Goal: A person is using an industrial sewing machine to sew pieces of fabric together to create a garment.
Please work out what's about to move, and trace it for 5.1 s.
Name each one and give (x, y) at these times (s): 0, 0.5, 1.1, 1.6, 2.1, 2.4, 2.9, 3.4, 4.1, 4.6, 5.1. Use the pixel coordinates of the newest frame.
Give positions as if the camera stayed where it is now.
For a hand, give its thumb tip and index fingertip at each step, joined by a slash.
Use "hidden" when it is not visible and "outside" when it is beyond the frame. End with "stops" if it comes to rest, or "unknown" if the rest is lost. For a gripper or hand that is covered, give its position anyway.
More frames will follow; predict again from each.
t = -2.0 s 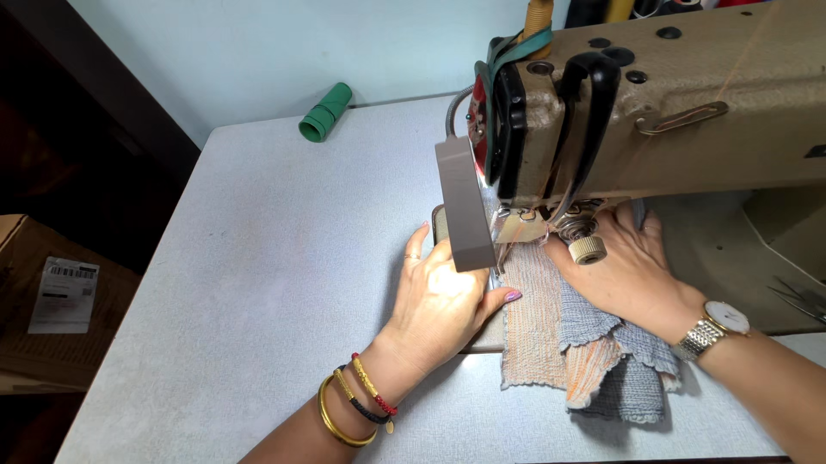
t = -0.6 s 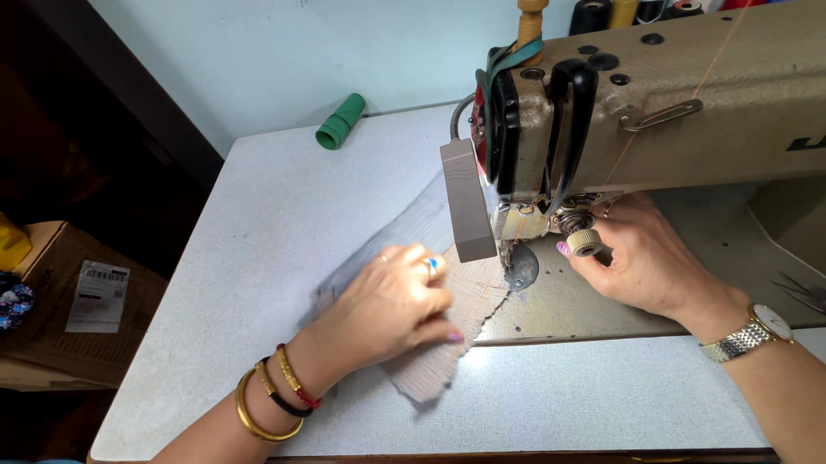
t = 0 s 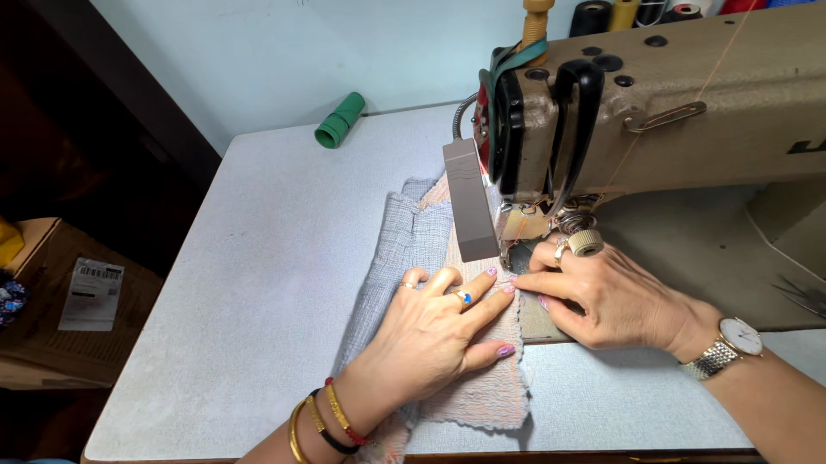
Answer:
peach and blue-grey fabric piece: (439, 303) (445, 302) (435, 274) (429, 253) (425, 237) (426, 231) (423, 224) (422, 208) (421, 201) (424, 336) (495, 388)
left hand: (509, 352)/(510, 293) (514, 345)/(512, 286) (500, 308)/(489, 263) (520, 350)/(523, 315) (512, 319)/(521, 296) (508, 311)/(520, 289) (507, 316)/(512, 298) (500, 289)/(498, 277) (444, 240)/(445, 221) (485, 389)/(450, 323) (474, 361)/(478, 322)
right hand: (544, 293)/(515, 283) (545, 291)/(515, 275) (547, 289)/(524, 280) (555, 277)/(524, 269) (557, 275)/(527, 268) (560, 274)/(528, 268) (554, 291)/(514, 284) (551, 284)/(514, 273) (554, 287)/(531, 288) (501, 347)/(524, 308) (552, 379)/(529, 324)

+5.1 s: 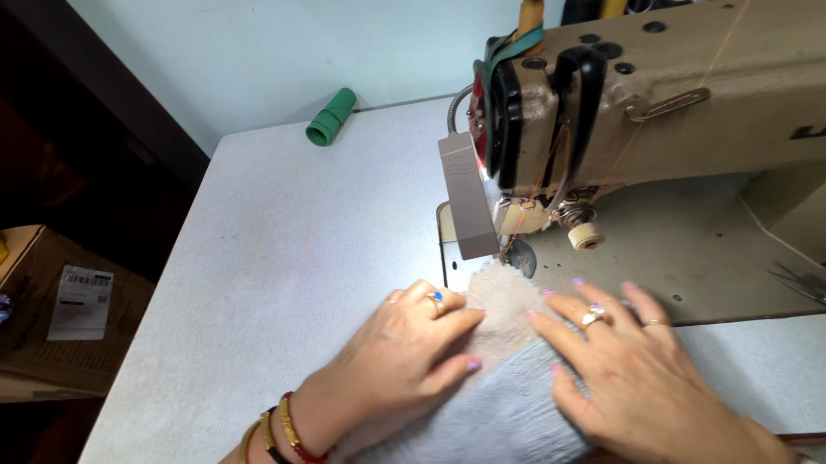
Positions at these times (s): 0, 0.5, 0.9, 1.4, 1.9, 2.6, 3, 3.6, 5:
peach and blue-grey fabric piece: (497, 387) (586, 379) (595, 369) (605, 349) (604, 344) (433, 327) (422, 294) (432, 260) (415, 233)
green plastic thread cone: (330, 117) (330, 117) (330, 117) (330, 117) (330, 117) (330, 117) (330, 117) (445, 77) (523, 27)
left hand: (476, 360)/(478, 321) (554, 409)/(531, 334) (566, 398)/(535, 323) (572, 370)/(538, 299) (593, 414)/(577, 347) (400, 299)/(401, 302) (475, 310)/(451, 246) (463, 293)/(492, 244) (468, 314)/(507, 294)
right hand: (554, 375)/(529, 320) (627, 330)/(589, 284) (589, 322)/(592, 268) (587, 277)/(585, 239) (586, 273)/(601, 260) (538, 355)/(555, 356) (513, 191)/(526, 193) (437, 110)/(454, 105) (542, 296)/(513, 282)

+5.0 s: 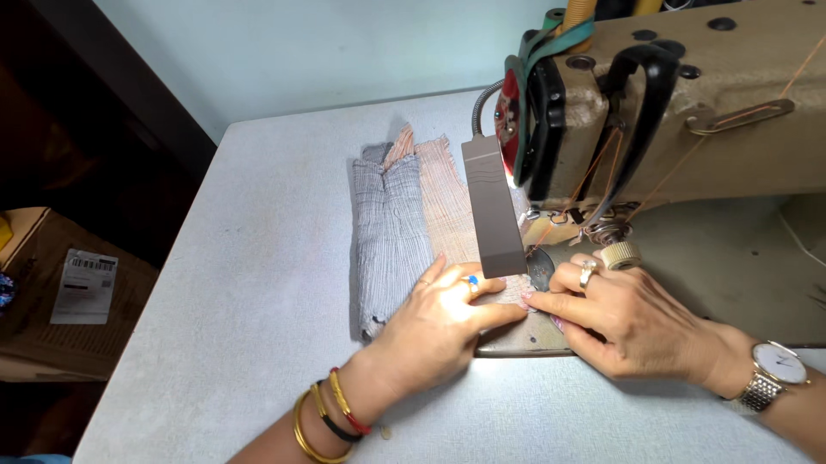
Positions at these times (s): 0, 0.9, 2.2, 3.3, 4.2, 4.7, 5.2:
peach and blue-grey fabric piece: (423, 238) (433, 206) (399, 242) (450, 383) (605, 394) (629, 377) (620, 362)
left hand: (476, 327)/(519, 309) (458, 269)/(507, 289) (463, 300)/(497, 275) (518, 334)/(502, 322) (534, 370)/(530, 327) (554, 376)/(544, 315) (546, 356)/(535, 292)
right hand: (557, 314)/(526, 296) (549, 316)/(521, 289) (557, 310)/(536, 294) (574, 400)/(553, 311) (617, 353)/(584, 296) (630, 329)/(579, 277) (619, 311)/(569, 259)

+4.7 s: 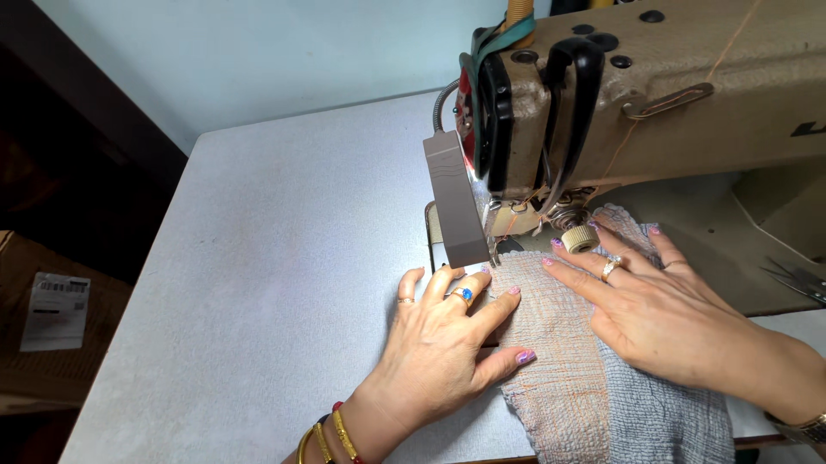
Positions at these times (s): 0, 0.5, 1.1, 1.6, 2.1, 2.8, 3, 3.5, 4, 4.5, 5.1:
peach and blue-grey fabric piece: (600, 354) (592, 341) (586, 329) (584, 335) (590, 320) (583, 304) (578, 299) (571, 283) (560, 272) (548, 258) (535, 246)
left hand: (529, 358)/(517, 301) (521, 340)/(508, 280) (523, 354)/(496, 332) (526, 353)/(493, 317) (528, 350)/(479, 328) (512, 326)/(474, 302) (510, 322)/(470, 297) (518, 329)/(478, 283) (512, 347)/(500, 321) (511, 341)/(501, 292) (507, 342)/(497, 289)
right hand: (601, 310)/(550, 263) (590, 294)/(541, 247) (572, 329)/(555, 283) (557, 319)/(546, 263) (548, 284)/(542, 234) (545, 265)/(542, 227) (542, 258)/(540, 230) (538, 238)/(542, 202) (538, 271)/(539, 207) (539, 290)/(540, 211) (531, 292)/(521, 232)

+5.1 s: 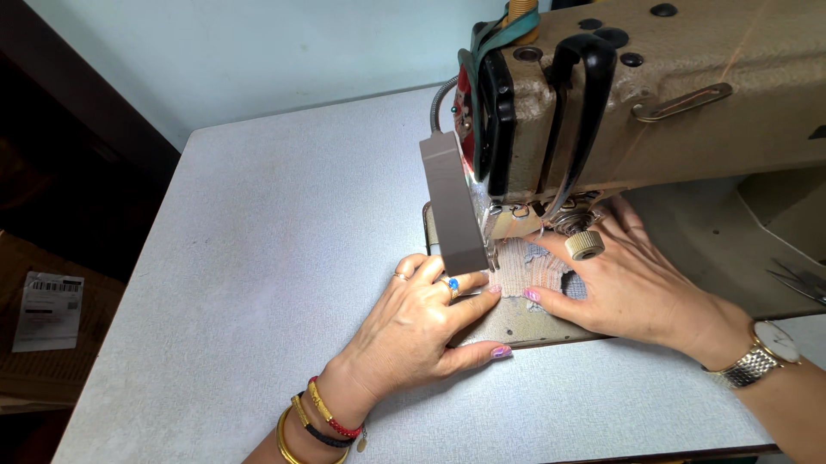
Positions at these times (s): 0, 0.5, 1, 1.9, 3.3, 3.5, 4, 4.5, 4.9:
peach and blue-grey fabric piece: (536, 251) (528, 244) (502, 222) (387, 204) (482, 381) (484, 373) (474, 360) (466, 347) (458, 334)
left hand: (507, 353)/(496, 297) (486, 196)/(479, 181) (472, 190)/(463, 182) (430, 261)/(419, 245) (582, 392)/(522, 316) (579, 387)/(515, 313) (565, 386)/(480, 290) (545, 348)/(463, 257) (531, 323)/(480, 232)
right hand: (531, 298)/(521, 236) (531, 274)/(516, 234) (545, 260)/(512, 248) (559, 256)/(536, 254) (584, 253)/(549, 253) (586, 253)/(550, 254) (585, 249)/(550, 256) (569, 273)/(536, 281) (554, 291)/(518, 288)

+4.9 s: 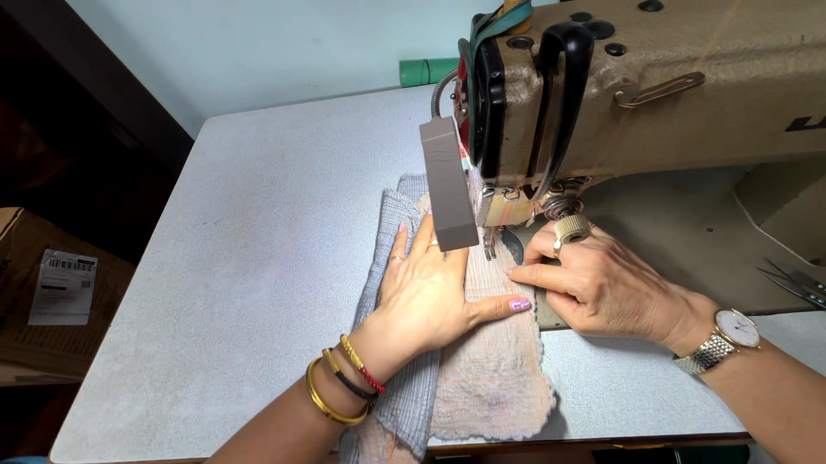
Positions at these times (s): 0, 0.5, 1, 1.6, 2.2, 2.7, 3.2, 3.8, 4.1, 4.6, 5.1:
peach and blue-grey fabric piece: (452, 316) (441, 290) (438, 269) (429, 245) (427, 219) (421, 202) (413, 191) (373, 290) (422, 359) (519, 378) (564, 366)
left hand: (522, 307)/(477, 220) (514, 275)/(493, 188) (489, 313)/(464, 249) (477, 283)/(475, 222) (466, 253)/(467, 202) (457, 230)/(462, 199) (451, 216)/(445, 180) (424, 287)/(389, 245) (460, 364)/(393, 346) (456, 330)/(420, 343) (503, 360)/(488, 303)
right hand: (545, 277)/(511, 274) (552, 269)/(509, 261) (550, 270)/(508, 259) (549, 296)/(502, 294) (543, 289)/(500, 283) (542, 278)/(496, 261) (545, 273)/(504, 250) (519, 285)/(514, 281) (504, 335)/(525, 284) (550, 385)/(527, 327) (611, 331)/(557, 287)

